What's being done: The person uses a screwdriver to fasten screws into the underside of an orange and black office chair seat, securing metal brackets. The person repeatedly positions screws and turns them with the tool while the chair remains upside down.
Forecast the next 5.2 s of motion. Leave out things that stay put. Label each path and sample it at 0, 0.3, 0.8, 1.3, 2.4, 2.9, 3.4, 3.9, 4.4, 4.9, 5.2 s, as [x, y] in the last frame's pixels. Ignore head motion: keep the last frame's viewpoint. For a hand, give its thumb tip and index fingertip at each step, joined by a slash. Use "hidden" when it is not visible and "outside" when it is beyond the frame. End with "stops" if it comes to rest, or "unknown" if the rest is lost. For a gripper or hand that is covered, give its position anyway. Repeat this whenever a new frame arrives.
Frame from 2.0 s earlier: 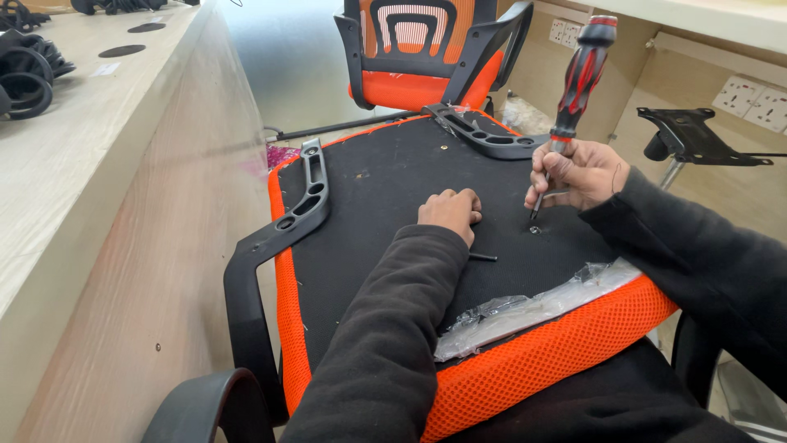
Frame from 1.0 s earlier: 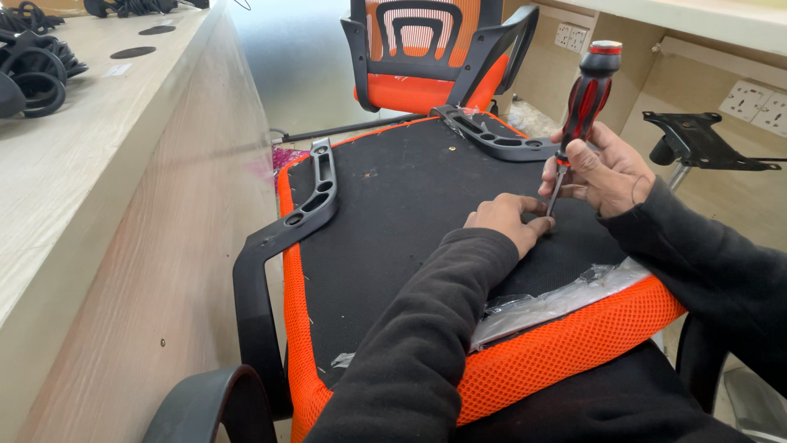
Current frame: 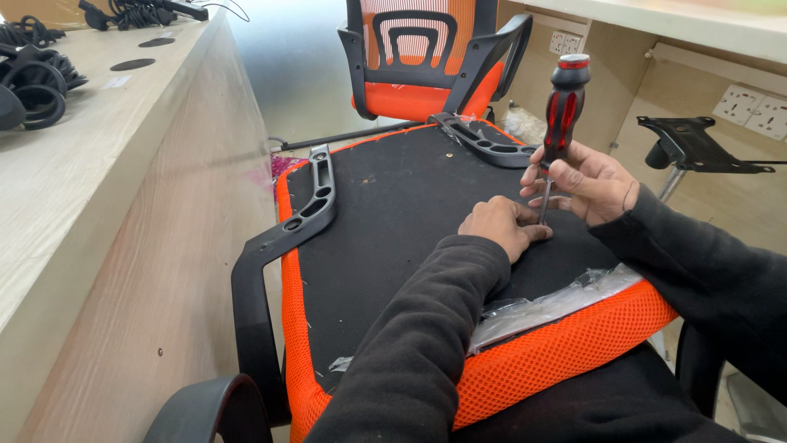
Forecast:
right hand: [560, 167]/[538, 158] [539, 195]/[534, 188] [547, 203]/[539, 194] [544, 199]/[541, 191] [546, 185]/[542, 181] [546, 186]/[542, 181] [548, 184]/[542, 179] [548, 182]/[542, 182] [548, 185]/[541, 178] [550, 182]/[544, 177] [554, 182]/[546, 173]

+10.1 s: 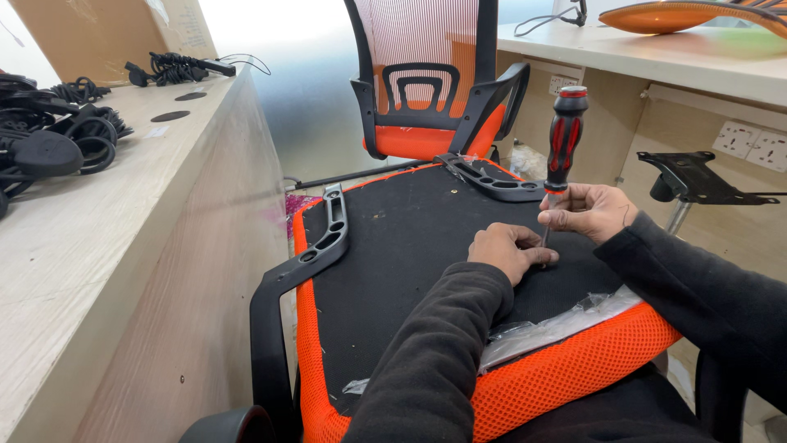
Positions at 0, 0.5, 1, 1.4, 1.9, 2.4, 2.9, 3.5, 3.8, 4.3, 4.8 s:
left hand: [554, 259]/[540, 247] [556, 257]/[541, 245] [553, 257]/[541, 248] [554, 250]/[538, 238] [553, 245]/[548, 236] [549, 242]/[548, 232] [558, 243]/[544, 225] [559, 243]/[552, 229] [558, 247]/[542, 235] [556, 241]/[554, 231] [559, 248]/[547, 233]
right hand: [550, 218]/[547, 208] [549, 212]/[548, 205] [548, 212]/[545, 205] [549, 209]/[544, 210] [554, 201]/[542, 204] [556, 200]/[546, 200] [551, 211]/[542, 208] [558, 204]/[549, 197] [550, 210]/[541, 205] [556, 204]/[539, 205] [556, 204]/[547, 198]

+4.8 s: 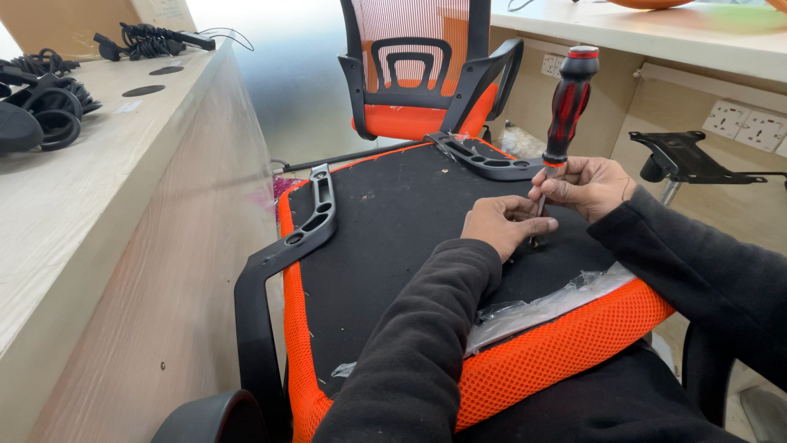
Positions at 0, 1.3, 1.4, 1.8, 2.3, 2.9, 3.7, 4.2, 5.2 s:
left hand: [552, 229]/[540, 214] [553, 221]/[548, 201] [546, 222]/[537, 214] [554, 226]/[535, 213] [553, 227]/[535, 213] [553, 227]/[539, 220] [540, 218]/[538, 208] [527, 194]/[526, 197] [543, 226]/[534, 220]

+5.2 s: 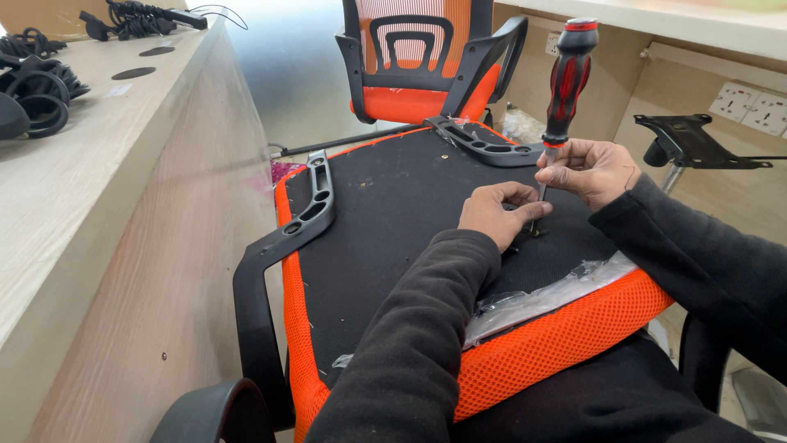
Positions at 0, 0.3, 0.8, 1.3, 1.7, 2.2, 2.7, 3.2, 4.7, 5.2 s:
left hand: [547, 211]/[538, 205] [548, 207]/[537, 200] [542, 195]/[536, 180] [543, 203]/[538, 197] [550, 207]/[540, 199] [549, 205]/[547, 192] [554, 211]/[537, 202] [555, 207]/[538, 196] [553, 196]/[549, 183] [556, 198]/[549, 179]
right hand: [547, 176]/[545, 163] [551, 165]/[537, 162] [550, 170]/[541, 163] [550, 170]/[550, 157] [546, 166]/[536, 162] [553, 164]/[541, 162] [551, 168]/[545, 164] [547, 172]/[546, 163] [553, 161]/[543, 158] [552, 161]/[543, 155]

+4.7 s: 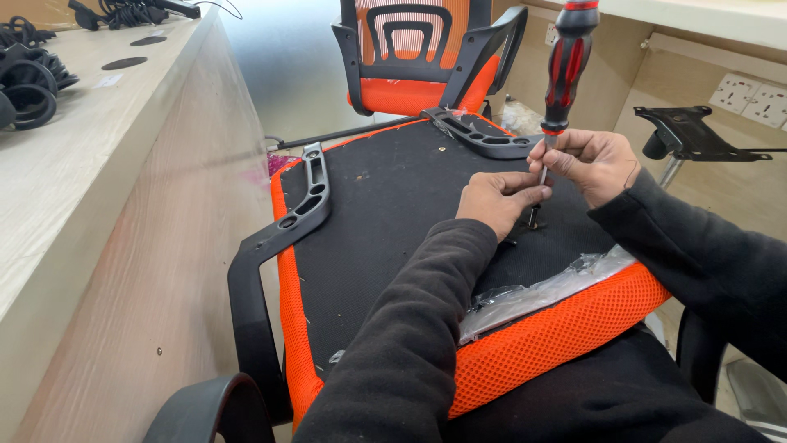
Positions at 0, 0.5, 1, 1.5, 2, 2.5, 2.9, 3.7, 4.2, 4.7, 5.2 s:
red and black screwdriver: [558, 105] [559, 104] [557, 105] [547, 105] [545, 103] [547, 102] [567, 102] [574, 108] [505, 144] [499, 150] [498, 150]
black screw: [534, 217] [532, 216] [531, 218] [534, 215] [534, 215] [535, 215] [532, 219] [506, 194] [489, 202] [487, 214] [484, 218]
left hand: [550, 192]/[546, 178] [553, 193]/[545, 173] [556, 198]/[538, 184] [550, 195]/[535, 183] [544, 191]/[536, 178] [554, 193]/[540, 182] [559, 203]/[539, 184] [513, 204]/[505, 199] [487, 209]/[483, 201] [484, 216]/[479, 201] [474, 238]/[478, 225]
right hand: [550, 155]/[540, 152] [548, 156]/[540, 150] [544, 163]/[545, 150] [541, 166]/[537, 154] [547, 157]/[534, 153] [549, 155]/[535, 157] [548, 156]/[541, 157] [551, 152]/[543, 154] [533, 178]/[525, 187] stops

